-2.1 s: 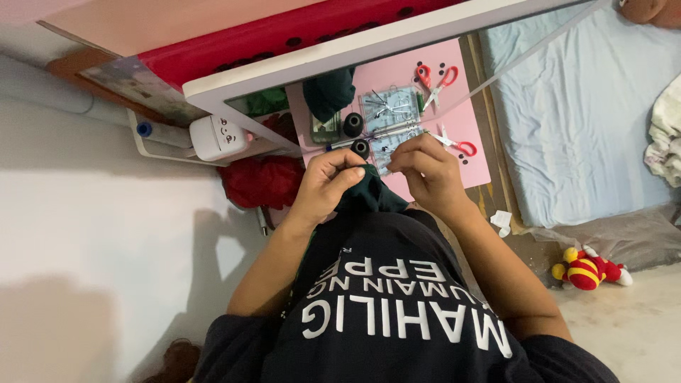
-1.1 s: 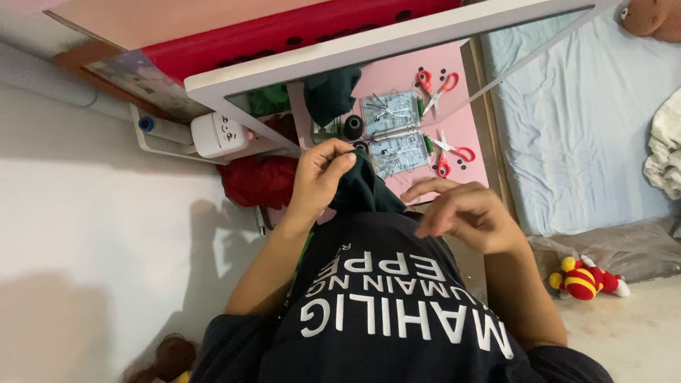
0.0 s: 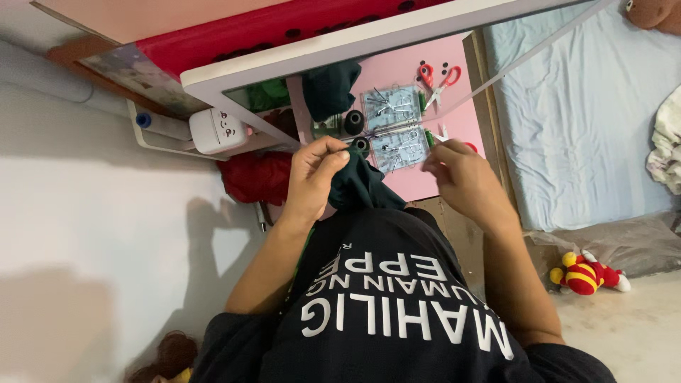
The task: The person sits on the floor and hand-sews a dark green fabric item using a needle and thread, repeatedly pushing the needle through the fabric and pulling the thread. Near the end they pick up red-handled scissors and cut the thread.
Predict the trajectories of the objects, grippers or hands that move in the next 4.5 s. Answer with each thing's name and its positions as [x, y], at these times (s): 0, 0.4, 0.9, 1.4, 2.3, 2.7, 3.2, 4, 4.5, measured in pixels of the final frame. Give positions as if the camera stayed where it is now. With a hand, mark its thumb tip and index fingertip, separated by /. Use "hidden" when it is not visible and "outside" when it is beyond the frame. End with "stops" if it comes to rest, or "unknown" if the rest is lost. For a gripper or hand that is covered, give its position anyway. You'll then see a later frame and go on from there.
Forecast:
dark green fabric garment: [360, 185] [363, 188] [363, 188] [370, 190] [373, 192] [372, 191] [369, 189] [369, 192] [375, 192]
sewing needle with thread: hidden [376, 168] [375, 169] [379, 171] [383, 172] [384, 178] [403, 190] [384, 180] [389, 170]
left hand: [344, 156]/[349, 158] [355, 167]/[360, 170] [356, 167]/[363, 170] [364, 171]/[367, 177] [370, 173]/[372, 180] [366, 172]/[371, 178] [363, 169]/[367, 173] [363, 174]/[367, 178] [374, 166]/[371, 166]
right hand: [435, 169]/[428, 165] [385, 176]/[383, 166] [380, 175]/[382, 166] [382, 175]/[391, 165] [393, 177]/[392, 162] [392, 181]/[404, 166] [405, 191]/[419, 180] [392, 181]/[404, 176] [396, 165]/[391, 171]

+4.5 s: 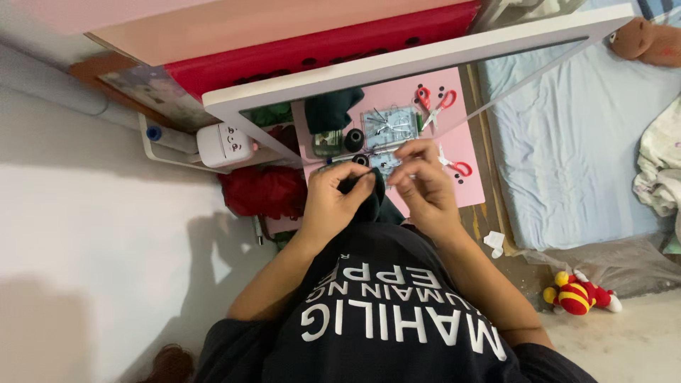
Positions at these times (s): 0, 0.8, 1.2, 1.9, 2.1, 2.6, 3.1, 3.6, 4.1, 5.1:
sewing needle with thread: [388, 181] [424, 162] [377, 159] [373, 167] [384, 165] [388, 173] [391, 172] hidden hidden hidden
left hand: [373, 177]/[370, 177] [357, 155]/[358, 160] [363, 162]/[362, 164] [365, 170]/[362, 168] [370, 174]/[366, 176] [376, 175]/[368, 175] [387, 182]/[387, 174] [382, 181]/[379, 174] [383, 179]/[380, 174] [427, 186]/[422, 178]
right hand: [396, 176]/[390, 182] [430, 164]/[425, 168] [381, 162]/[383, 166] [378, 171]/[380, 165] [395, 163]/[394, 163] [397, 175]/[396, 190] [404, 162]/[399, 178] [402, 161]/[402, 175] [418, 165]/[420, 179] [446, 152]/[449, 170]

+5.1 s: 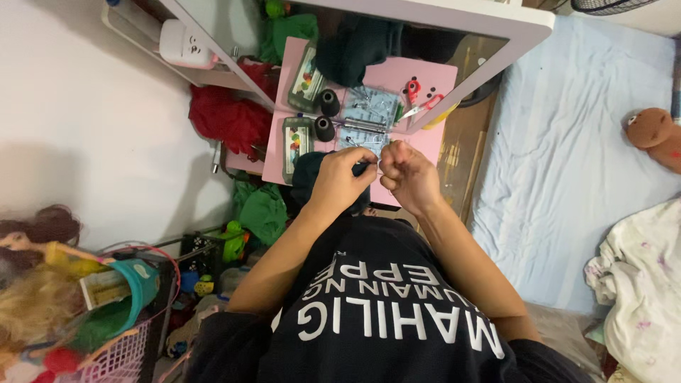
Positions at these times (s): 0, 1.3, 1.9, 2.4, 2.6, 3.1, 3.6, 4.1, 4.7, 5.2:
dark green fabric garment: [315, 178] [342, 165] [340, 155] [337, 156] [335, 155] [336, 151] [337, 153] [333, 163] [350, 176] [350, 176]
red-handled scissors: hidden [405, 158] [405, 151] [411, 151] [420, 152] [393, 180] [387, 178] [380, 179] [401, 142] [415, 139]
left hand: [374, 167]/[372, 158] [353, 153]/[355, 165] [355, 158]/[362, 164] [352, 153]/[359, 161] [349, 152]/[356, 162] [361, 162]/[362, 171] [360, 163]/[362, 173] [354, 160]/[354, 168] [358, 143]/[355, 146] [380, 164]/[387, 166]
right hand: [406, 142]/[403, 161] [397, 172]/[413, 160] [407, 163]/[413, 156] [408, 163]/[420, 154] [417, 167]/[432, 156] [418, 188]/[375, 201] [409, 184]/[369, 193] [382, 190]/[363, 191] [373, 158]/[387, 145] [387, 161]/[399, 144]

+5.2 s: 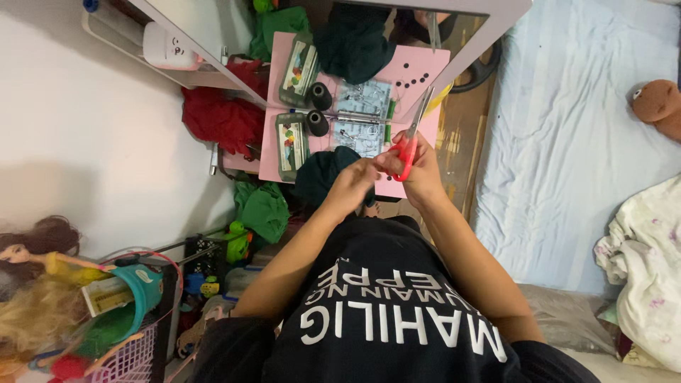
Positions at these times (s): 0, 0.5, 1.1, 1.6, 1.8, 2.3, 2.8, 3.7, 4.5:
dark green fabric garment: [325, 177] [325, 177] [325, 177] [325, 177] [325, 177] [325, 177] [325, 177] [325, 179] [232, 136]
red-handled scissors: [411, 138] [428, 161] [441, 169] [444, 155] [408, 193] [426, 156] [422, 141] [353, 188] [244, 126]
left hand: [378, 163]/[386, 164] [359, 124]/[371, 125] [358, 111]/[370, 113] [368, 111]/[382, 112] [377, 114]/[390, 111] [373, 119]/[386, 115] [383, 134]/[391, 132] [322, 150]/[326, 156] [239, 144]/[238, 144]
right hand: [385, 159]/[396, 141] [401, 179]/[414, 163] [432, 180]/[441, 165] [424, 158]/[423, 144] [457, 191]/[379, 205] [421, 145]/[406, 157] [402, 139]/[417, 130] [344, 201]/[357, 176] [246, 133]/[242, 115]

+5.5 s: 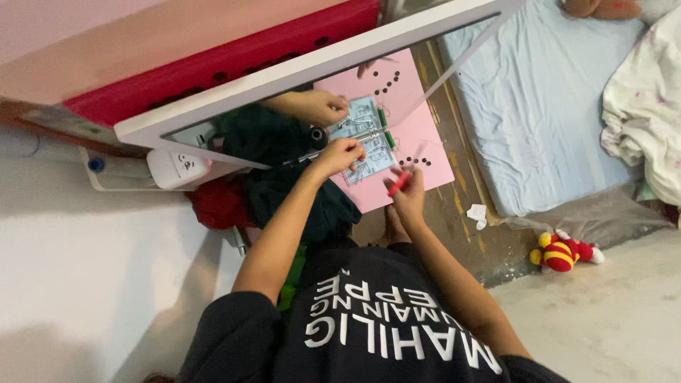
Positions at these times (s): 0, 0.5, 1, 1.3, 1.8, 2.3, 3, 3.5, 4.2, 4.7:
red-handled scissors: [405, 176] [417, 156] [468, 121] [477, 122] [460, 125] [479, 97] [454, 134] [443, 141] [435, 210] [432, 209]
left hand: [364, 150]/[363, 158] [354, 149]/[353, 152] [336, 171]/[335, 167] [370, 166]/[371, 163] [424, 139]/[428, 142] [411, 141]/[417, 148] [385, 148]/[391, 153] [414, 174]/[415, 179] [394, 163]/[401, 170] [407, 182]/[409, 190]
right hand: [385, 179]/[399, 168] [413, 162]/[416, 152] [472, 125]/[478, 115] [464, 132]/[480, 122] [466, 132]/[472, 121] [481, 107]/[488, 95] [436, 151]/[441, 135] [433, 165]/[431, 145] [430, 231]/[420, 229] [428, 238]/[418, 227]

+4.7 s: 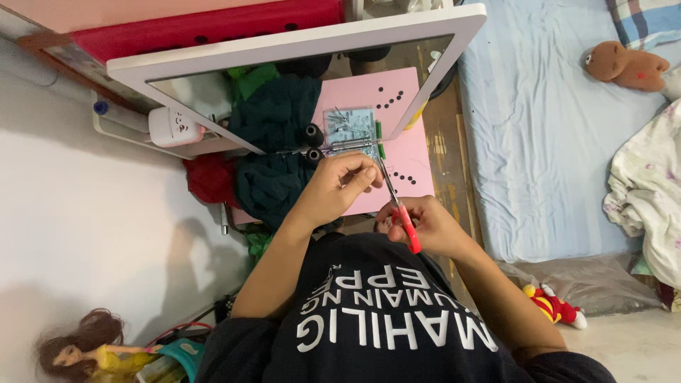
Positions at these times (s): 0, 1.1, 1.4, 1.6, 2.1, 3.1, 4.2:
red-handled scissors: [398, 207] [405, 224] [399, 219] [395, 217] [394, 213] [395, 218] [427, 188]
left hand: [375, 172]/[376, 181] [355, 164]/[362, 169] [365, 177]/[370, 184] [369, 179]/[372, 184] [371, 181]/[375, 185] [373, 183]/[376, 188] [374, 182]/[381, 191]
right hand: [388, 235]/[382, 222] [403, 250]/[380, 229] [397, 243]/[381, 225] [381, 249]/[379, 222] [381, 233]/[379, 218] [380, 239]/[379, 222] [395, 203]/[397, 176]

